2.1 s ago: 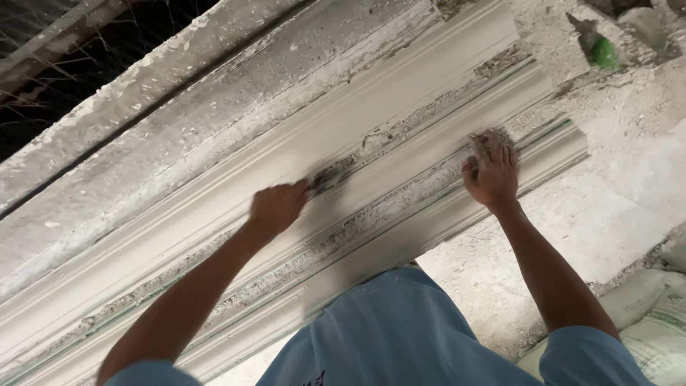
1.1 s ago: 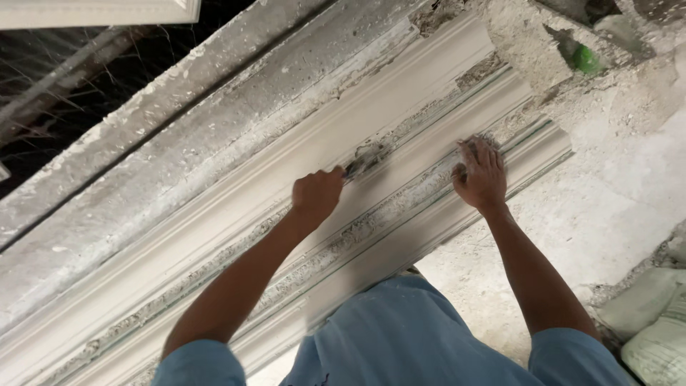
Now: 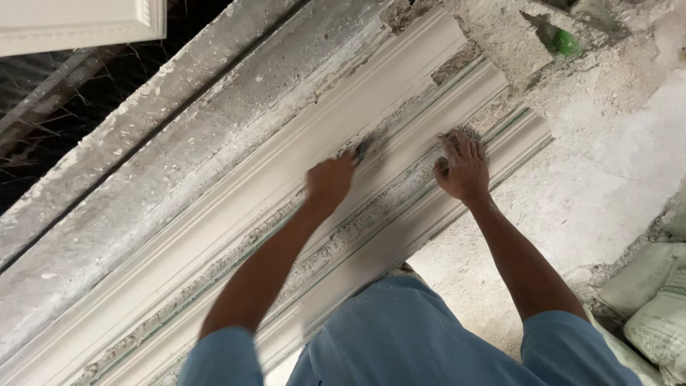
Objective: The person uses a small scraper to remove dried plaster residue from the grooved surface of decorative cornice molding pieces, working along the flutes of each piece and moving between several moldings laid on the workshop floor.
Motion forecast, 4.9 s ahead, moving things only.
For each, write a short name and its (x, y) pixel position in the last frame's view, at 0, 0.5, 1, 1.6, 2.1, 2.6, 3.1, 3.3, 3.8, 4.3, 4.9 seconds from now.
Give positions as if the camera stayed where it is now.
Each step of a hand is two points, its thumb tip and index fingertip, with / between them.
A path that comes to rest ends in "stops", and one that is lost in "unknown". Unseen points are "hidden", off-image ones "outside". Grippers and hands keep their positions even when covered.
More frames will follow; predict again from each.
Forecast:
small metal scraper with dark handle: (357, 152) (357, 152) (356, 162) (364, 160) (362, 167) (376, 156) (377, 157) (402, 138) (436, 104) (440, 103) (331, 178)
left hand: (345, 169)/(341, 162) (353, 164)/(349, 161) (351, 173)/(347, 159) (351, 177)/(353, 158) (348, 185)/(356, 167) (354, 180)/(360, 161) (366, 175)/(372, 156) (381, 157)/(387, 139) (424, 117)/(424, 113) (429, 116)/(424, 111) (331, 189)/(327, 181)
right hand: (438, 164)/(438, 132) (438, 159)/(439, 130) (434, 167)/(438, 137) (439, 164)/(439, 137) (439, 164)/(440, 139) (439, 163)/(439, 138) (441, 161)/(439, 134) (443, 160)/(441, 132) (437, 166)/(436, 141) (469, 125)/(478, 98) (476, 129)/(481, 102)

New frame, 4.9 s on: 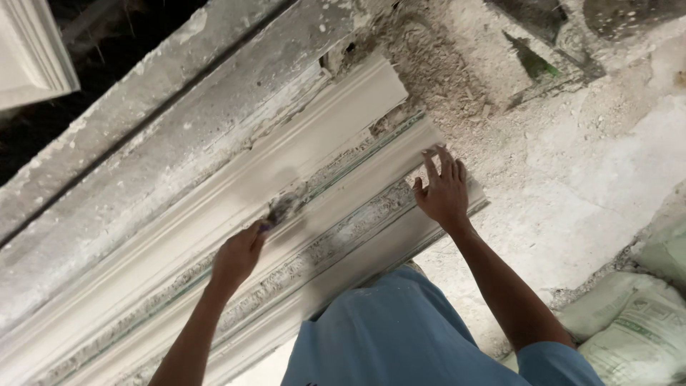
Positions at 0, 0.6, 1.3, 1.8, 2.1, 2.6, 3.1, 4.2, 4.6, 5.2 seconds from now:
small metal scraper with dark handle: (270, 220) (402, 119) (302, 236) (257, 313) (238, 382) outside outside outside outside outside
left hand: (268, 233)/(268, 221) (405, 133)/(400, 120) (304, 254)/(297, 244) (270, 326)/(263, 319) outside/(242, 383) outside outside outside outside outside
right hand: (420, 177)/(426, 151) (425, 172)/(429, 145) (426, 170)/(431, 144) (339, 217)/(335, 207) (264, 314)/(279, 311) outside outside outside outside outside

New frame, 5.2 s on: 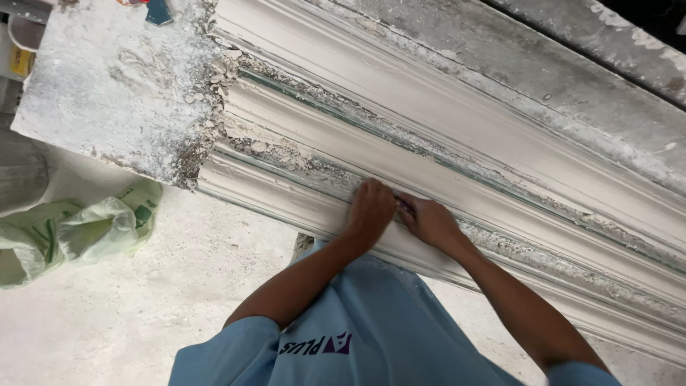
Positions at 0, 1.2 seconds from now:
right hand: (398, 210)/(395, 193) (387, 201)/(385, 192)

